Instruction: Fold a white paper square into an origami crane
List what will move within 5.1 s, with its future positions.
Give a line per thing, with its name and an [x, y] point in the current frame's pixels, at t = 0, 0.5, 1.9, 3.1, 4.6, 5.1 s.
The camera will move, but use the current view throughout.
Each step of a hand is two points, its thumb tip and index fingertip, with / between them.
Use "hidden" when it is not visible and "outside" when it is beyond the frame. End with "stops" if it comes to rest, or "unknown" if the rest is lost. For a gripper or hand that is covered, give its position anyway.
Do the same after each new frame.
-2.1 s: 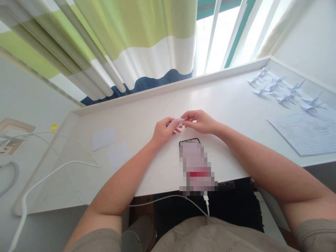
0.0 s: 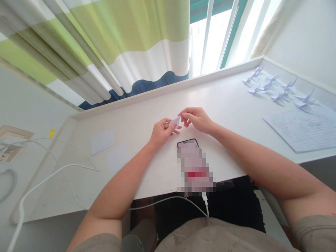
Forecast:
partly folded white origami paper: [175, 123] [176, 124] [177, 123] [179, 116] [176, 117] [175, 120]
left hand: [180, 122]/[174, 125] [181, 123]/[175, 126] [175, 116]/[179, 125] [180, 122]/[181, 130] [179, 119]/[179, 117] [177, 118]/[179, 121]
right hand: [178, 114]/[179, 119] [176, 115]/[182, 122] [178, 110]/[183, 123] [176, 114]/[183, 121] [176, 121]/[173, 117] [176, 121]/[173, 121]

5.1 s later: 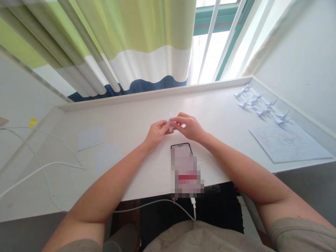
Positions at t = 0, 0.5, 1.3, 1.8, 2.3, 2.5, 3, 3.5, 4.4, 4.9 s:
right hand: [172, 124]/[169, 123] [172, 123]/[173, 124] [170, 124]/[172, 122] [171, 125]/[168, 126] [173, 124]/[170, 126] [170, 124]/[173, 121] [170, 123]/[174, 125] [169, 123]/[173, 126] [172, 124]/[174, 115] [177, 120]/[175, 122]

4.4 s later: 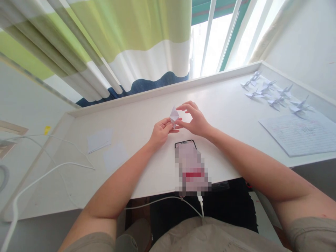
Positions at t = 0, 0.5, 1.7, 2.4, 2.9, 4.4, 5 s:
left hand: [177, 122]/[179, 120] [176, 124]/[179, 120] [177, 121]/[179, 121] [171, 118]/[173, 116] [172, 119]/[174, 118] [178, 121]/[177, 119] [178, 121]/[176, 116]
right hand: [175, 122]/[175, 112] [178, 117]/[177, 119] [173, 121]/[179, 121] [175, 122]/[170, 124] [175, 121]/[175, 126] [178, 119]/[178, 119] [175, 117]/[174, 122]

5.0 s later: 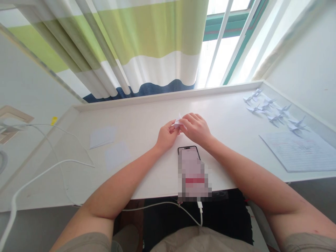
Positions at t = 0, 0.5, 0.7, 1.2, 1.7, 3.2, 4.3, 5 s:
right hand: [182, 122]/[180, 126] [180, 124]/[178, 127] [180, 124]/[178, 127] [180, 123]/[177, 126] [181, 121]/[181, 124] [183, 121]/[180, 124] [183, 122]/[184, 119] [182, 121]/[180, 122]

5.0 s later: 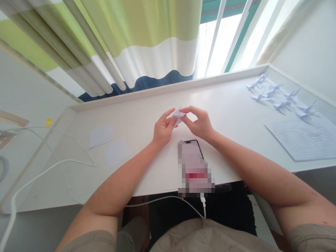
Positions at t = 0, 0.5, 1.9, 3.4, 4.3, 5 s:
partly folded white origami paper: [178, 116] [179, 120] [177, 119] [178, 118] [179, 120] [180, 123]
left hand: [178, 118]/[177, 110] [180, 119]/[177, 117] [179, 118]/[175, 113] [182, 122]/[178, 114] [182, 119]/[179, 119] [183, 121]/[180, 120]
right hand: [181, 114]/[178, 115] [180, 115]/[181, 117] [176, 118]/[179, 116] [177, 120]/[181, 121] [179, 118]/[178, 123] [184, 117]/[187, 124]

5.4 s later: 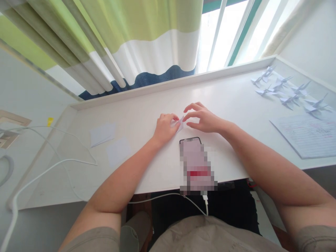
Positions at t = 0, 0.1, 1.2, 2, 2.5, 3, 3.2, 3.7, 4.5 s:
left hand: [181, 124]/[179, 123] [180, 124]/[179, 123] [180, 128]/[184, 127] [180, 128]/[183, 127] [180, 127]/[183, 127] [179, 128]/[184, 119] [181, 126]/[182, 119] [187, 119]/[179, 119] [186, 124]/[180, 123]
right hand: [187, 123]/[183, 123] [187, 124]/[181, 124] [180, 127]/[186, 130] [188, 125]/[188, 125] [193, 124]/[190, 126] [190, 125]/[191, 126] [187, 120]/[188, 121] [180, 118]/[184, 117] [186, 117]/[186, 120]

